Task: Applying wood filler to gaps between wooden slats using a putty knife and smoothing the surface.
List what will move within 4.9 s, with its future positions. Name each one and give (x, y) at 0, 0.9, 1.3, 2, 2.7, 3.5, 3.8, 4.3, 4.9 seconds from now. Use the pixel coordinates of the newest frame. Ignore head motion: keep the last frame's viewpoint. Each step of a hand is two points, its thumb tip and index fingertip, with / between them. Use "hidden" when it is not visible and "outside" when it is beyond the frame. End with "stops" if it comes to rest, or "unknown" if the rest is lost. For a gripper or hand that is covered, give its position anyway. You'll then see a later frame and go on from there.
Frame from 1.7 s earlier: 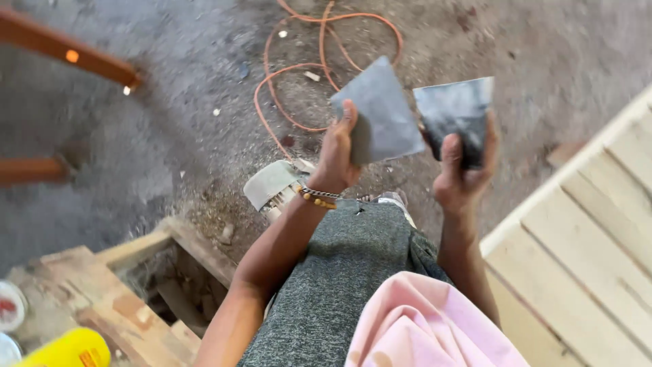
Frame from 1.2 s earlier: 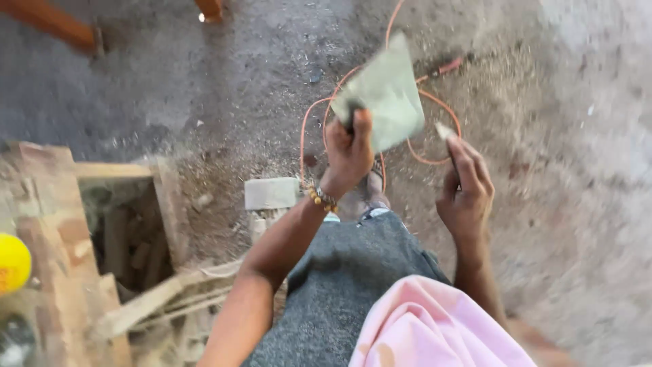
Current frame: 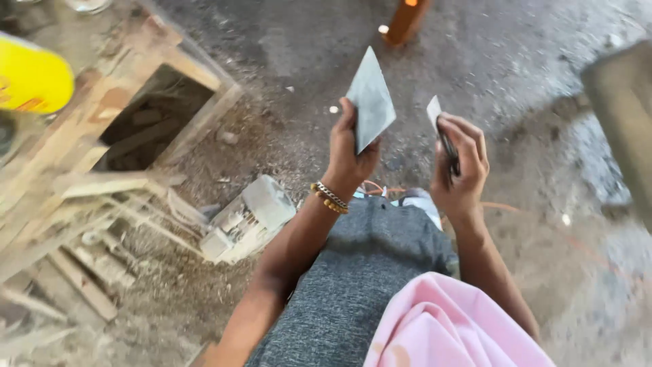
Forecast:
large metal putty scraper: (370, 100) outside outside (175, 116) (20, 53) (14, 45) outside outside outside
small black-handled putty scraper: (442, 133) outside outside (143, 64) outside outside outside outside outside
left hand: (343, 100)/(366, 102) outside outside (156, 127)/(162, 120) (25, 56)/(25, 58) (13, 49)/(12, 47) outside outside outside
right hand: (443, 141)/(443, 123) outside outside (139, 56)/(135, 59) outside outside unknown

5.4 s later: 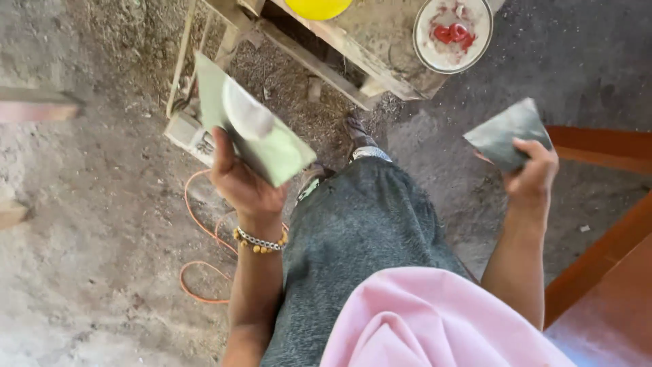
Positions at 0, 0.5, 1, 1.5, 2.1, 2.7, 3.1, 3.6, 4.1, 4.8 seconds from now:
large metal putty scraper: (250, 122) (325, 160) (363, 141) (344, 140) (228, 328) outside outside outside outside outside
small black-handled putty scraper: (508, 136) (480, 50) (477, 48) (428, 138) (223, 366) outside outside outside outside outside
left hand: (208, 128)/(234, 96) (292, 164)/(304, 135) (325, 157)/(335, 121) (316, 161)/(322, 132) (232, 347)/(226, 319) outside outside outside outside outside
right hand: (525, 132)/(529, 115) (476, 79)/(470, 47) (485, 78)/(461, 46) (427, 144)/(419, 133) (265, 347)/outside outside outside outside outside outside

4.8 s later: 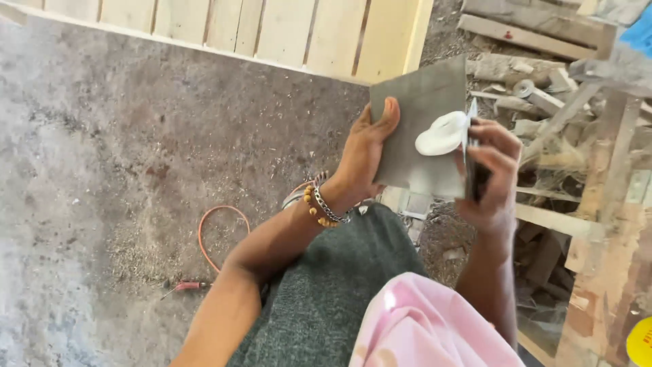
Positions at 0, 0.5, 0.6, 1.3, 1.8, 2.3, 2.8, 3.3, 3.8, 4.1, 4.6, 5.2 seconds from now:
large metal putty scraper: (423, 127) (427, 41) (433, 41) outside outside outside outside outside outside outside outside outside
small black-handled putty scraper: (473, 148) (455, 68) (483, 53) outside outside outside outside outside outside outside outside outside
left hand: (390, 94)/(406, 92) (399, 43)/(408, 46) (397, 22)/(406, 23) outside outside outside outside outside outside outside outside outside
right hand: (458, 167)/(471, 147) (458, 119)/(451, 86) (473, 73)/(486, 51) outside outside outside outside outside outside outside outside outside

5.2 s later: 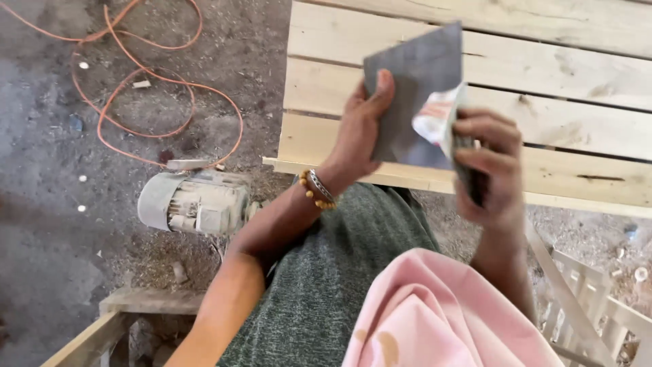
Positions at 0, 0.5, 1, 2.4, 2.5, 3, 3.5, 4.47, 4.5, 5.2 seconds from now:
large metal putty scraper: (418, 97) (427, 103) (433, 102) (414, 87) (429, 78) (457, 74) (433, 86) (450, 99) (462, 95) (435, 86)
small black-handled putty scraper: (465, 141) (485, 125) (512, 118) (461, 147) (475, 123) (454, 131) (478, 115) (537, 109) (524, 105) (490, 137)
left hand: (376, 74)/(385, 84) (398, 97)/(409, 94) (401, 96)/(416, 81) (386, 83)/(397, 90) (387, 71)/(405, 61) (435, 89)/(450, 59) (393, 59)/(407, 63) (410, 82)/(429, 73) (420, 88)/(439, 72) (394, 62)/(405, 66)
right hand: (459, 162)/(467, 157) (457, 164)/(447, 140) (500, 138)/(493, 110) (439, 152)/(438, 140) (465, 151)/(478, 139) (432, 153)/(425, 140) (474, 150)/(494, 135) (524, 134)/(532, 96) (508, 130)/(517, 99) (467, 165)/(493, 156)

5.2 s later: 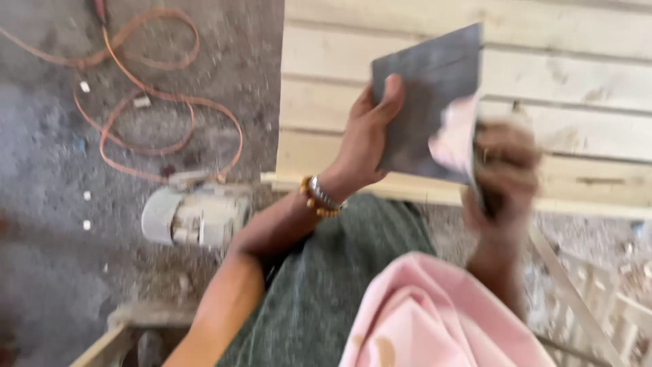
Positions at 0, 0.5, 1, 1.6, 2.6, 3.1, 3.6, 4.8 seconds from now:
large metal putty scraper: (428, 102) (436, 115) (429, 115) (389, 74) (433, 121) (461, 116) (516, 99) outside
small black-handled putty scraper: (483, 158) (489, 136) (513, 126) (468, 164) (485, 151) (591, 312) (584, 347) outside
left hand: (386, 80)/(398, 81) (403, 107)/(411, 120) (409, 103)/(419, 96) (362, 54)/(375, 47) (418, 83)/(437, 79) (464, 78)/(485, 95) (535, 72)/(530, 89) outside
right hand: (461, 184)/(485, 178) (463, 179)/(454, 150) (503, 139)/(506, 114) (441, 181)/(451, 160) (465, 189)/(486, 152) (569, 323)/(603, 310) (568, 354)/(595, 346) outside

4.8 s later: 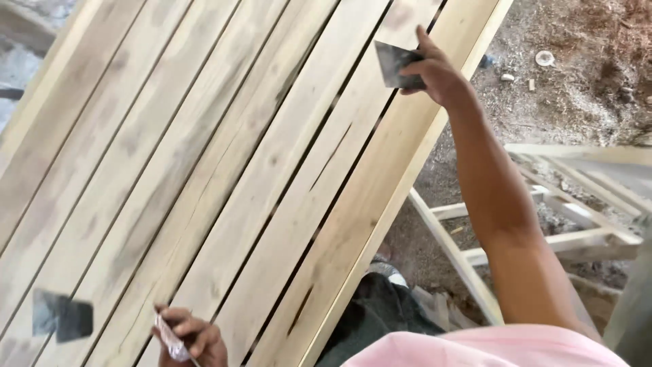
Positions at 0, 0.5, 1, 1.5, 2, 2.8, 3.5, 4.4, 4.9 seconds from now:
large metal putty scraper: (175, 339) (164, 283) (185, 238) (194, 229) (191, 276) outside outside outside outside
small black-handled putty scraper: (397, 66) (410, 60) (422, 54) (433, 48) (516, 92) (383, 110) (306, 219) (364, 258) (324, 159)
left hand: (147, 333)/(156, 310) (153, 286)/(162, 260) (163, 236)/(176, 209) (177, 229)/(190, 205) (177, 278)/(183, 252) outside/(172, 361) outside outside outside

